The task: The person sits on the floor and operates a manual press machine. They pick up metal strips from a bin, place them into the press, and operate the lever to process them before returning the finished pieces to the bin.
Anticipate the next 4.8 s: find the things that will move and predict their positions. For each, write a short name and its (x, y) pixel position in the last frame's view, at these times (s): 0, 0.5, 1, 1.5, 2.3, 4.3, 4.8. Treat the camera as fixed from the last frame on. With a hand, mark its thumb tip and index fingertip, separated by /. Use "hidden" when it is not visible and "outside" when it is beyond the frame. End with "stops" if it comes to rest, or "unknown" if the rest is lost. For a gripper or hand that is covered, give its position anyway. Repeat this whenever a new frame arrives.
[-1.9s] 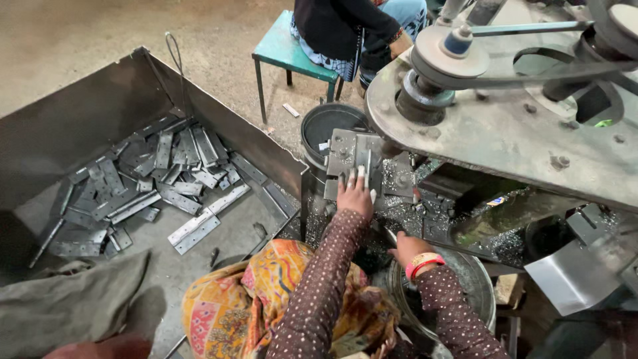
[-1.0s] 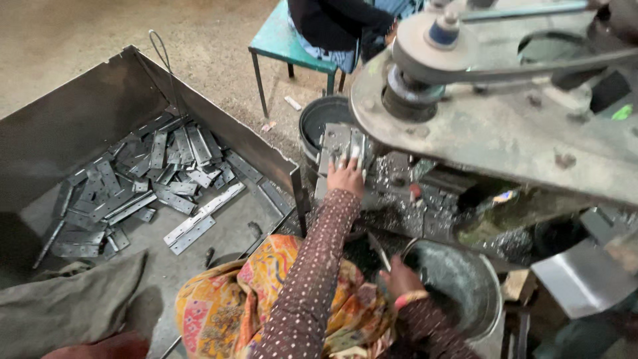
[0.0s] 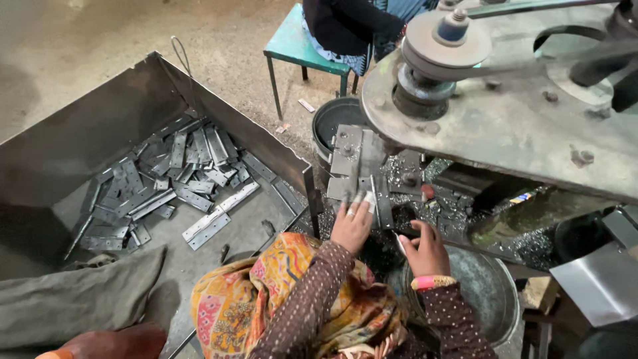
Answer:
steel hinge: (375, 199) (347, 180) (373, 189) (374, 176) (372, 155) stops
steel hinge: (206, 228) (206, 228) (206, 228) (206, 228) (206, 228) hidden (351, 189)
metal press lever: (400, 242) (401, 246) (399, 247) (396, 245) (390, 255) hidden (392, 243)
left hand: (368, 221)/(369, 208) (372, 194)/(373, 183) (370, 206)/(367, 200) (371, 192)/(367, 185) (371, 188)/(368, 180) (197, 270)/(196, 260) (347, 234)/(350, 222)
right hand: (402, 238)/(414, 224) (401, 241)/(412, 227) (398, 248)/(409, 234) (394, 268)/(406, 258) (387, 274)/(396, 269) unknown

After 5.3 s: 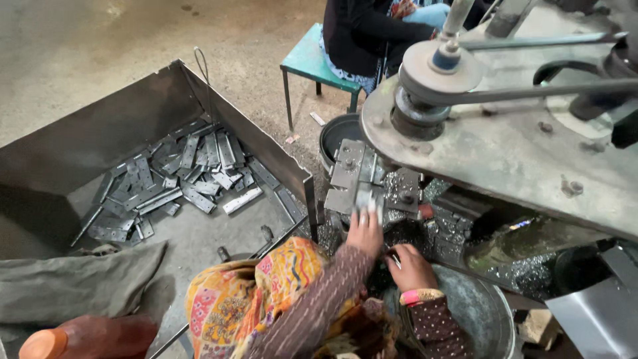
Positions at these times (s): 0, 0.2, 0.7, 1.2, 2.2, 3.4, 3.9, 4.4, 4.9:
steel hinge: (369, 202) (370, 199) (373, 194) (370, 186) (374, 180) (378, 168) (377, 162) (378, 219) (351, 190)
metal press lever: (395, 261) (390, 259) (386, 273) (387, 266) (391, 263) (392, 268) (391, 272) (403, 266) (401, 263)
left hand: (378, 232)/(374, 217) (379, 225)/(373, 205) (366, 219)/(364, 209) (372, 205)/(363, 197) (373, 208)/(368, 198) (380, 200)/(374, 195) (376, 198)/(374, 188) (369, 239)/(370, 229) (369, 208)/(369, 196)
right hand: (386, 257)/(393, 248) (386, 259)/(394, 250) (381, 289)/(394, 282) (388, 287)/(400, 277) (389, 277)/(403, 271) (388, 288)/(400, 279) (384, 291)/(397, 284) (414, 241)/(428, 233) (414, 244)/(427, 235)

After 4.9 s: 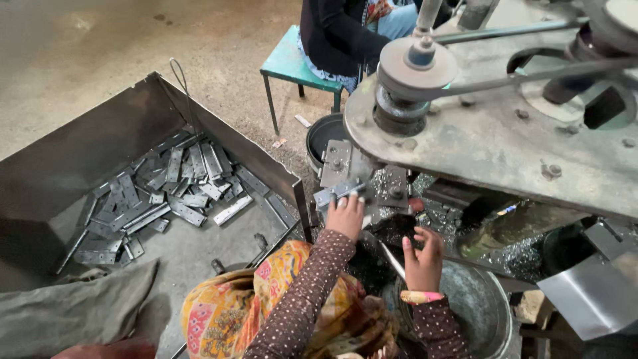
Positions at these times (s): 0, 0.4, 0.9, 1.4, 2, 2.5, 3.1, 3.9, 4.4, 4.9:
steel hinge: (339, 192) (349, 194) (361, 198) (360, 186) (362, 169) (347, 162) (370, 162) stops
looped wire hook: (186, 92) (186, 92) (186, 92) (186, 92) (186, 92) (186, 92) (186, 92) (179, 68) (159, 196) (199, 200)
metal press lever: (394, 261) (393, 260) (380, 276) (379, 275) (383, 270) (381, 267) hidden hidden hidden hidden
left hand: (358, 208)/(357, 196) (351, 215)/(346, 203) (359, 227)/(355, 216) (362, 208)/(357, 199) (366, 200)/(361, 193) (354, 197)/(346, 192) (233, 246)/(224, 238) (182, 65)/(176, 55) (168, 228)/(162, 214) (207, 223)/(205, 219)
right hand: (404, 241)/(417, 231) (400, 242)/(411, 232) (378, 294)/(393, 277) (378, 289)/(390, 282) (382, 287)/(392, 279) (377, 286)/(389, 274) (257, 188)/(252, 162) (280, 165)/(287, 160) (281, 160)/(291, 157) (281, 158)/(293, 153)

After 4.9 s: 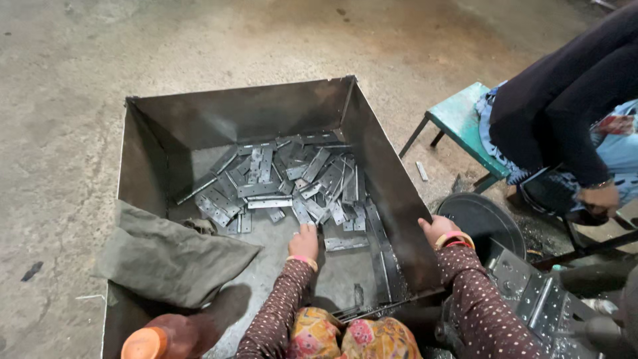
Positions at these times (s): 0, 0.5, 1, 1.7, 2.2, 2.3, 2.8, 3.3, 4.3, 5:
looped wire hook: (321, 212) (293, 186) (332, 142) (297, 246) (339, 177) (338, 187) (292, 205) (272, 166) (264, 178) (301, 137)
left hand: (310, 234)/(310, 229) (294, 225)/(291, 218) (328, 156)/(324, 165) (278, 285)/(278, 277) (336, 202)/(332, 205) (333, 221)/(328, 217) (287, 246)/(286, 232) (275, 203)/(262, 182) (274, 217)/(267, 210) (313, 179)/(307, 179)

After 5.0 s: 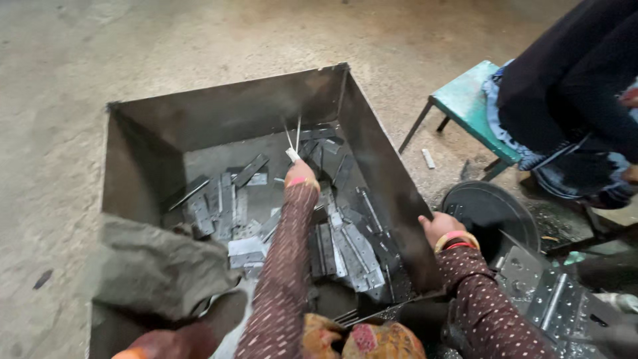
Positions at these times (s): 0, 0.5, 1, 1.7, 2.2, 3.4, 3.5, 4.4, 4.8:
looped wire hook: (293, 135) (303, 194) (325, 149) (294, 254) (343, 191) (400, 176) stops
left hand: (308, 178)/(301, 178) (296, 239)/(292, 225) (325, 183)/(315, 163) (279, 295)/(279, 282) (334, 232)/(328, 225) (377, 189)/(368, 164) (365, 197)/(356, 175) (343, 282)/(345, 280) (375, 317)/(378, 304)
right hand: (420, 218)/(432, 218) (418, 222)/(430, 225) (419, 223)/(431, 225) (421, 219)/(432, 221) (423, 222)/(434, 225) (416, 220)/(427, 223) (417, 219)/(428, 222) (416, 222)/(436, 211) outside

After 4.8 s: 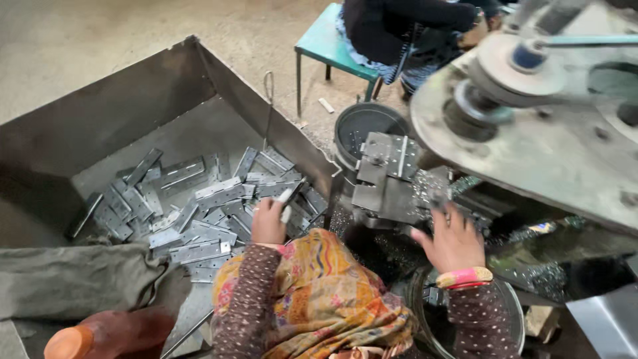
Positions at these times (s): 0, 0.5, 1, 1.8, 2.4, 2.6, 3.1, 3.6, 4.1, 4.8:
steel hinge: (289, 193) (392, 190) (402, 199) (399, 183) (397, 173) (398, 178) (397, 167) (402, 158) stops
metal press lever: hidden (420, 256) (414, 252) (403, 267) (407, 264) (411, 249) (402, 265) (406, 261) (407, 261) (414, 256)
left hand: (287, 210)/(286, 200) (397, 219)/(407, 207) (398, 222)/(393, 214) (396, 211)/(392, 205) (397, 198)/(390, 186) (395, 202)/(389, 192) (396, 202)/(389, 193) (398, 194)/(394, 188) (394, 187)/(393, 181) (398, 196)/(395, 184)
right hand: (411, 232)/(428, 214) (418, 270)/(430, 263) (409, 265)/(423, 260) (401, 280)/(411, 275) (404, 278)/(417, 273) (406, 268)/(420, 259) (401, 281)/(412, 276) (403, 278)/(414, 272) (403, 273)/(416, 273) (413, 264)/(432, 253)

